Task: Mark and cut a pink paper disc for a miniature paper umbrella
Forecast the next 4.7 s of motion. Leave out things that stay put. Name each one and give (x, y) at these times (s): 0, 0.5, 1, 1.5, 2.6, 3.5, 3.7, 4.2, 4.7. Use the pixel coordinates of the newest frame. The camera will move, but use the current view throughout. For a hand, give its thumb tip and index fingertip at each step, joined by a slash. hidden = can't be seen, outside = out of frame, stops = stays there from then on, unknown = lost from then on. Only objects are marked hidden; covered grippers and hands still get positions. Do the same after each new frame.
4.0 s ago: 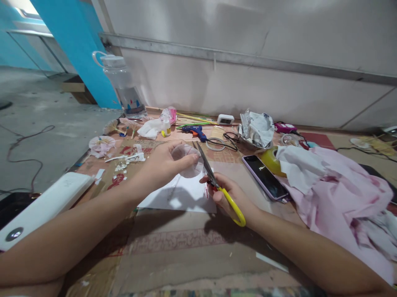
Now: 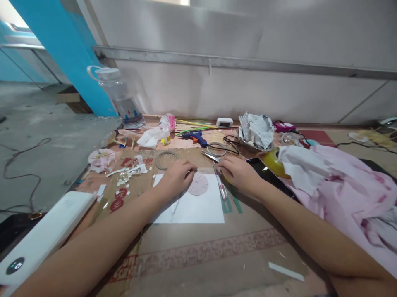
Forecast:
strip of toothpicks: (215, 137) (215, 137) (215, 137) (215, 137) (216, 136) (216, 171) (194, 160) (180, 155) (181, 154)
left hand: (194, 172)/(198, 172) (193, 172)/(198, 172) (194, 173)/(199, 172) (194, 172)/(199, 172) (195, 172)/(199, 172) (203, 171)/(205, 164) (196, 169)/(197, 176) (171, 155)/(171, 162) (173, 156)/(172, 163)
right hand: (222, 167)/(218, 168) (216, 137)/(217, 132) (217, 134)/(219, 131) (217, 133)/(219, 130) (216, 129)/(218, 127) (213, 160)/(205, 164) (202, 165)/(197, 166) (216, 186)/(214, 175) (217, 181)/(215, 168)

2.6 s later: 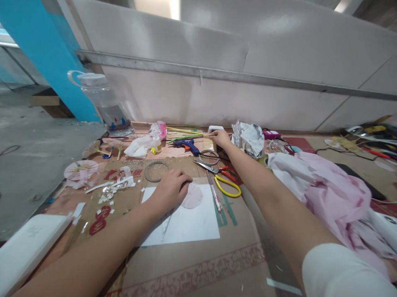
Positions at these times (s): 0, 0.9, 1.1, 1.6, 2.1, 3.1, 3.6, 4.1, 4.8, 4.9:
strip of toothpicks: (208, 144) (209, 182) (186, 171) (172, 165) (172, 164) (174, 167) (175, 167) (198, 181) (208, 184) (210, 181)
coil of metal wire: (156, 171) (156, 171) (156, 171) (156, 171) (156, 171) (156, 171) (156, 171) (156, 171) (159, 171) (166, 179)
left hand: (187, 183)/(192, 182) (196, 183)/(198, 174) (188, 181)/(190, 188) (162, 166)/(162, 173) (164, 167)/(163, 174) (164, 168)/(163, 175) (165, 169)/(163, 176) (181, 184)/(182, 191) (165, 178)/(163, 181) (171, 185)/(169, 187)
right hand: (208, 136)/(210, 135) (206, 170)/(198, 174) (195, 176)/(189, 177) (209, 197)/(207, 185) (211, 191)/(208, 177) (198, 222)/(189, 193) (201, 223)/(190, 195) (206, 196)/(204, 174) (208, 191)/(208, 195) (210, 188)/(209, 192)

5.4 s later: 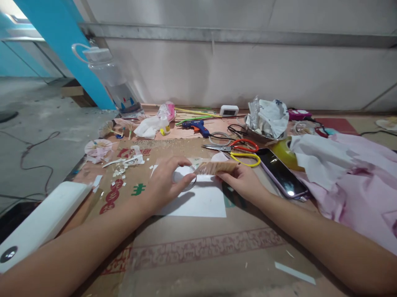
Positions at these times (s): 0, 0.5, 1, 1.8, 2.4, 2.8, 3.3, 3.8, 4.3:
left hand: (192, 172)/(189, 166) (191, 170)/(194, 163) (192, 175)/(194, 174) (199, 181)/(201, 175) (195, 177)/(199, 174) (196, 176)/(198, 175) (195, 175)/(198, 172) stops

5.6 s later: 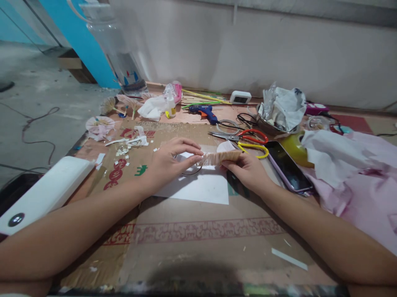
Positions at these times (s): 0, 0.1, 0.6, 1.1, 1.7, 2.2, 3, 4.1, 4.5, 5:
strip of toothpicks: (221, 158) (221, 158) (222, 157) (235, 141) (229, 141) stops
small bunch of loose toothpicks: hidden hidden (200, 157) (208, 179) (208, 183) (209, 180) (211, 175) (212, 171) stops
left hand: (201, 157)/(202, 156) (202, 157)/(202, 156) (198, 150)/(200, 149) (214, 174)/(212, 176) (215, 178)/(213, 180) (214, 176)/(215, 178) (216, 174)/(218, 177) (213, 172)/(211, 175) stops
right hand: (222, 163)/(222, 166) (222, 163)/(221, 165) (223, 162)/(222, 163) (235, 149)/(239, 137) (241, 140)/(244, 131) (210, 180)/(205, 180) (208, 178)/(205, 188) (209, 178)/(206, 185) stops

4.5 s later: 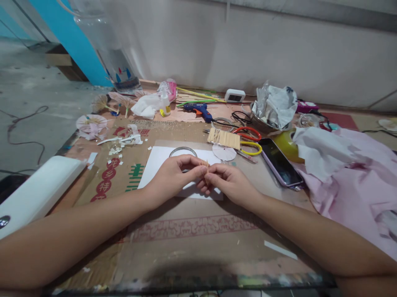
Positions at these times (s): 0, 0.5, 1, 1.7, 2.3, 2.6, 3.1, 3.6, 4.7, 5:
strip of toothpicks: (224, 139) (224, 139) (224, 139) (224, 139) (224, 139) (224, 139) (224, 139) (229, 139) (221, 144) (220, 146)
small bunch of loose toothpicks: (205, 167) (205, 167) (206, 167) (207, 167) (203, 165) (208, 166) (222, 154) (251, 133) hidden hidden
left hand: (208, 169)/(205, 173) (208, 169)/(205, 172) (208, 169)/(205, 173) (208, 168)/(205, 172) (203, 156)/(199, 161) (207, 166)/(204, 171) (203, 145)/(200, 145) (216, 139)/(213, 125) (200, 141)/(198, 142) (200, 144)/(198, 138)
right hand: (202, 175)/(202, 182) (202, 174)/(201, 182) (203, 175)/(202, 183) (202, 174)/(201, 182) (203, 171)/(203, 176) (203, 171)/(202, 178) (221, 152)/(223, 155) (246, 134)/(245, 132) (233, 144)/(241, 156) (232, 146)/(239, 157)

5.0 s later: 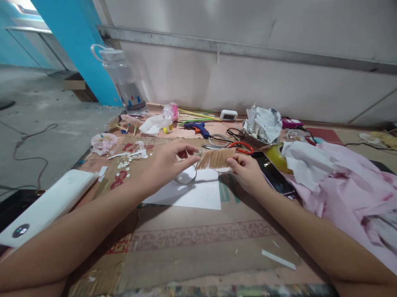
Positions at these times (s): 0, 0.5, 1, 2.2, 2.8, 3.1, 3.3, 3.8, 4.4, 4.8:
strip of toothpicks: (216, 159) (216, 159) (217, 162) (233, 138) (223, 110) (222, 115) (221, 113) (221, 110) (222, 114) (220, 119)
left hand: (198, 157)/(197, 153) (196, 154)/(198, 153) (200, 158)/(202, 158) (195, 153)/(194, 157) (198, 157)/(198, 162) (198, 157)/(198, 162) (198, 157)/(198, 162) (196, 154)/(197, 159) (198, 156)/(198, 161) (199, 156)/(199, 161)
right hand: (226, 159)/(233, 169) (227, 161)/(232, 168) (225, 164)/(225, 168) (241, 142)/(238, 139) (221, 117)/(226, 116) (220, 118)/(224, 116) (223, 115)/(228, 114) (202, 147)/(198, 159) (222, 113)/(226, 114) (228, 121)/(229, 122)

